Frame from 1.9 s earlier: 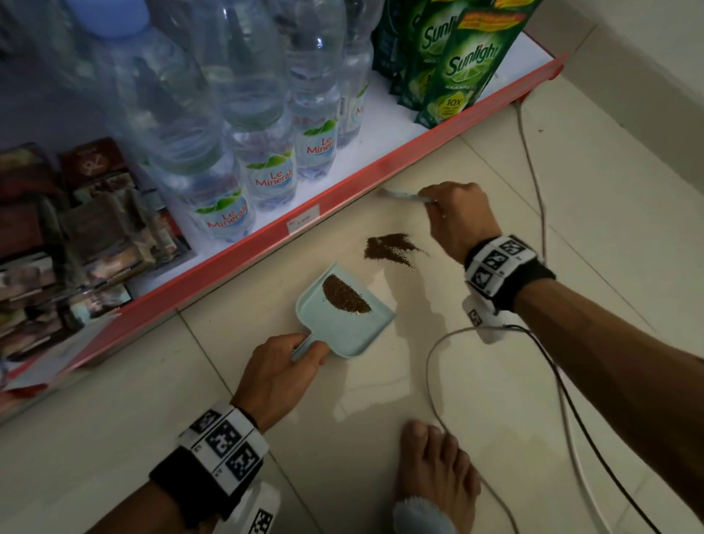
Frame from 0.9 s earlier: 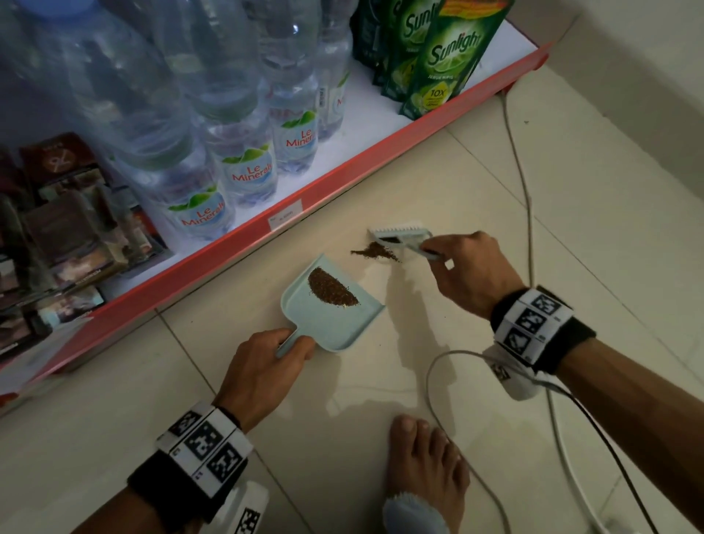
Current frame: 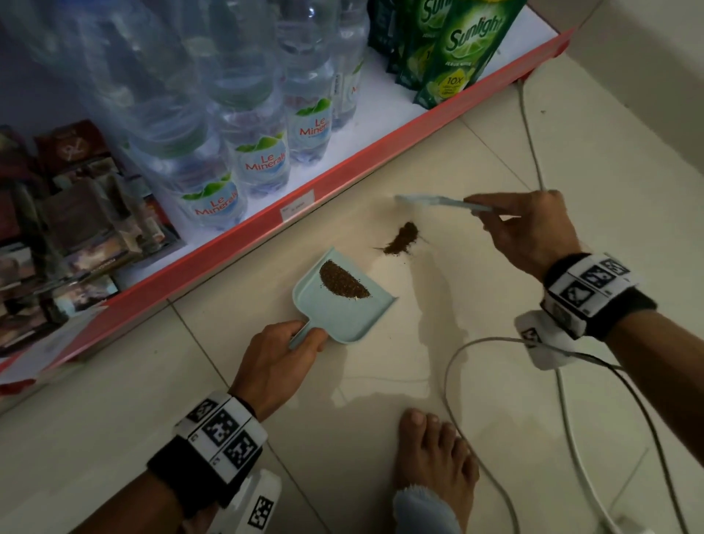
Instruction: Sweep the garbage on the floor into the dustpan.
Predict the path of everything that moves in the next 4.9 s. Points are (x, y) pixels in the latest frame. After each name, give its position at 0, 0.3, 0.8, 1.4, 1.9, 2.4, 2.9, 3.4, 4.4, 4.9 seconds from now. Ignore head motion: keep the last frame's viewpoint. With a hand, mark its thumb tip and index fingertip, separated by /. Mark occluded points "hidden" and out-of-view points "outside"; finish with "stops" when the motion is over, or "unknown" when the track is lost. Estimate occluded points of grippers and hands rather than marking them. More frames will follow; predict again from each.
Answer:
small light blue dustpan: (341, 301) (345, 297) (345, 294) (341, 294) (336, 302) (332, 308) (345, 304) (344, 306) (365, 285) (381, 274)
small light blue hand brush: (429, 200) (419, 220) (446, 212) (454, 221) (430, 215) (399, 238) (431, 273) (421, 219) (442, 207) (411, 245)
left hand: (321, 330)/(312, 351) (325, 326)/(317, 348) (327, 325)/(318, 345) (322, 328)/(313, 347) (316, 336)/(306, 354) (312, 342)/(304, 361) (323, 334)/(314, 356) (324, 336)/(314, 358) (349, 310)/(339, 331) (370, 294)/(357, 316)
right hand: (483, 207)/(469, 198) (444, 229)/(440, 236) (476, 217)/(472, 230) (474, 219)/(475, 235) (462, 199)/(452, 209) (445, 216)/(437, 224) (452, 227)/(448, 234) (457, 178)/(455, 185) (470, 213)/(459, 210) (429, 249)/(423, 247)

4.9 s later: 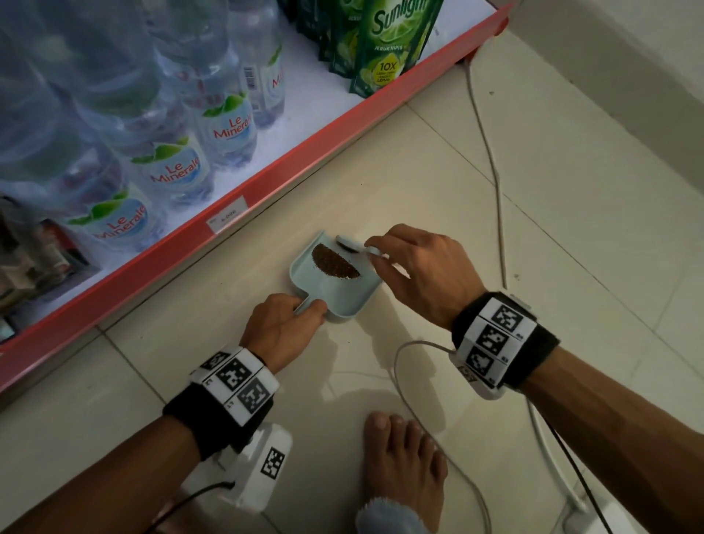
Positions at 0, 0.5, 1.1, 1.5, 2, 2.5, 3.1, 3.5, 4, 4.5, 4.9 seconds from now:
small light blue dustpan: (333, 277) (331, 279) (331, 281) (330, 296) (319, 306) (331, 298) (328, 301) (325, 302) (324, 302) (325, 303) (327, 310)
small light blue hand brush: (356, 247) (344, 252) (347, 267) (342, 194) (366, 257) (357, 266) (354, 262) (349, 257) (349, 254) (342, 281) (374, 239)
left hand: (321, 301)/(312, 323) (320, 301)/(311, 324) (321, 302)/(316, 326) (314, 321)/(307, 345) (304, 335)/(296, 360) (317, 321)/(305, 350) (315, 324)/(305, 354) (314, 324)/(304, 353) (311, 326)/(299, 356) (311, 324)/(299, 357) (307, 337)/(297, 360)
right hand: (374, 250)/(370, 247) (366, 261)/(359, 254) (375, 273)/(362, 268) (369, 197)/(359, 193) (412, 258)/(394, 250) (382, 267)/(373, 267) (380, 253)/(372, 252) (373, 251)/(369, 251) (371, 251)/(367, 254) (376, 259)/(366, 260) (395, 247)/(388, 246)

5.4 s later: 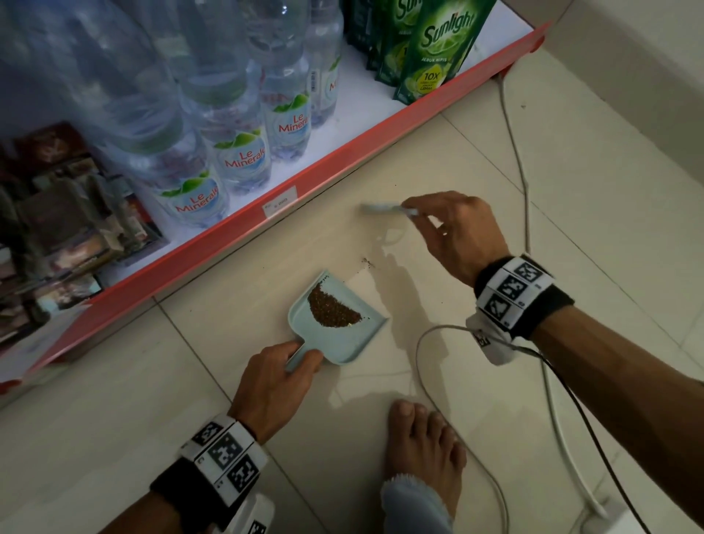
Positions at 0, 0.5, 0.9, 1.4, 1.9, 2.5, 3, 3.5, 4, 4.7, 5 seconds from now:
small light blue dustpan: (334, 319) (329, 327) (322, 332) (337, 320) (361, 305) (360, 304) (360, 305) (357, 306) (351, 311) (347, 317) (345, 320)
small light blue hand brush: (385, 209) (378, 246) (383, 260) (395, 250) (418, 261) (419, 288) (386, 281) (382, 284) (375, 287) (369, 280) (374, 261)
left hand: (315, 349)/(308, 371) (307, 360)/(301, 378) (302, 365)/(296, 387) (317, 352)/(309, 373) (347, 327)/(340, 351) (347, 325)/(339, 350) (348, 325)/(337, 351) (347, 325)/(334, 354) (341, 330)/(326, 360) (337, 335)/(323, 361) (335, 339)/(318, 365)
right hand: (413, 211)/(403, 206) (414, 250)/(401, 238) (438, 257)/(417, 250) (432, 255)/(417, 246) (450, 249)/(437, 242) (444, 261)/(423, 273) (419, 257)/(403, 265) (406, 266)/(397, 274) (402, 263)/(392, 269) (389, 266)/(387, 277) (397, 250)/(393, 256)

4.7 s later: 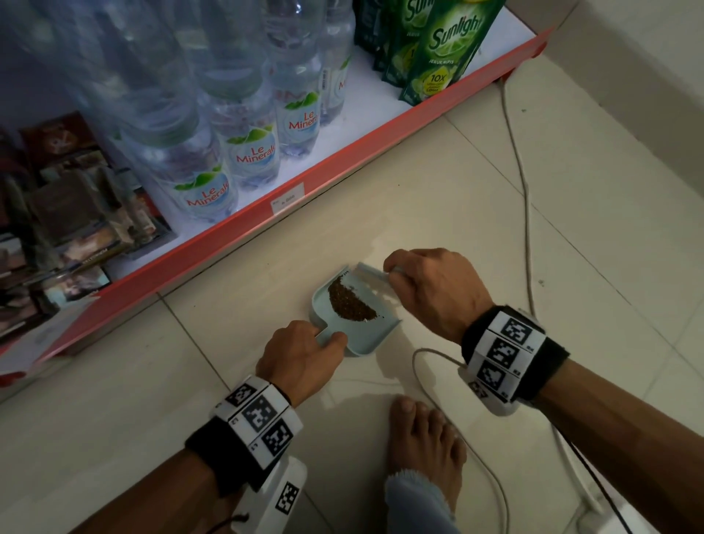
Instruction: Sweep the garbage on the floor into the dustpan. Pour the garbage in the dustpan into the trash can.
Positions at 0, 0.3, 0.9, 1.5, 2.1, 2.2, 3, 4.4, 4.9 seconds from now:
small light blue dustpan: (352, 314) (350, 317) (345, 318) (342, 320) (340, 320) (341, 320) (142, 391) hidden hidden
small light blue hand brush: (375, 277) (381, 258) (362, 261) (367, 292) (359, 292) (361, 296) (92, 379) hidden hidden
left hand: (342, 331)/(328, 358) (340, 335)/(323, 361) (334, 337)/(322, 362) (331, 340)/(313, 365) (327, 338)/(311, 366) (325, 342)/(310, 370) (121, 460)/(126, 489) unknown
right hand: (396, 263)/(392, 275) (404, 248)/(399, 254) (377, 263)/(374, 261) (395, 262)/(383, 273) (377, 282)/(372, 290) (381, 277)/(371, 283) (77, 321)/(84, 347) unknown

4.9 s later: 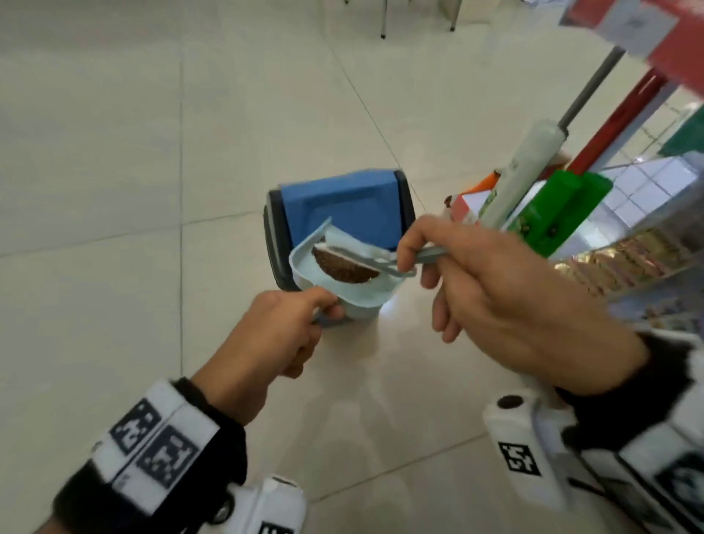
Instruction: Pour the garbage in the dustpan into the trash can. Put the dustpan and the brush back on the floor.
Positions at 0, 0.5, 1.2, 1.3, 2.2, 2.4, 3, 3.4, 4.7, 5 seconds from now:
small light blue dustpan: (343, 272) (327, 233) (355, 230) (356, 226) (347, 215) (343, 229) (353, 211) (357, 218) (325, 216) (272, 249)
small light blue hand brush: (368, 259) (342, 233) (390, 214) (391, 210) (386, 206) (384, 219) (360, 185) (392, 209) (396, 191) (326, 220)
blue swing lid of the trash can: (343, 209) (336, 176) (334, 177) (334, 174) (334, 159) (335, 165) (337, 143) (347, 166) (319, 179) (319, 179)
left hand: (336, 300)/(346, 316) (322, 251)/(342, 262) (323, 217)/(352, 248) (320, 204)/(344, 240) (328, 204)/(340, 234) (331, 214)/(342, 241) (332, 172)/(302, 189) (338, 180)/(304, 208) (260, 189)/(264, 193) (191, 207)/(201, 208)
right hand: (445, 260)/(398, 271) (360, 247)/(353, 252) (400, 203)/(374, 226) (398, 203)/(372, 225) (365, 223)/(365, 218) (355, 227)/(367, 231) (412, 189)/(381, 175) (423, 192)/(410, 201) (429, 158)/(423, 165) (346, 146)/(343, 169)

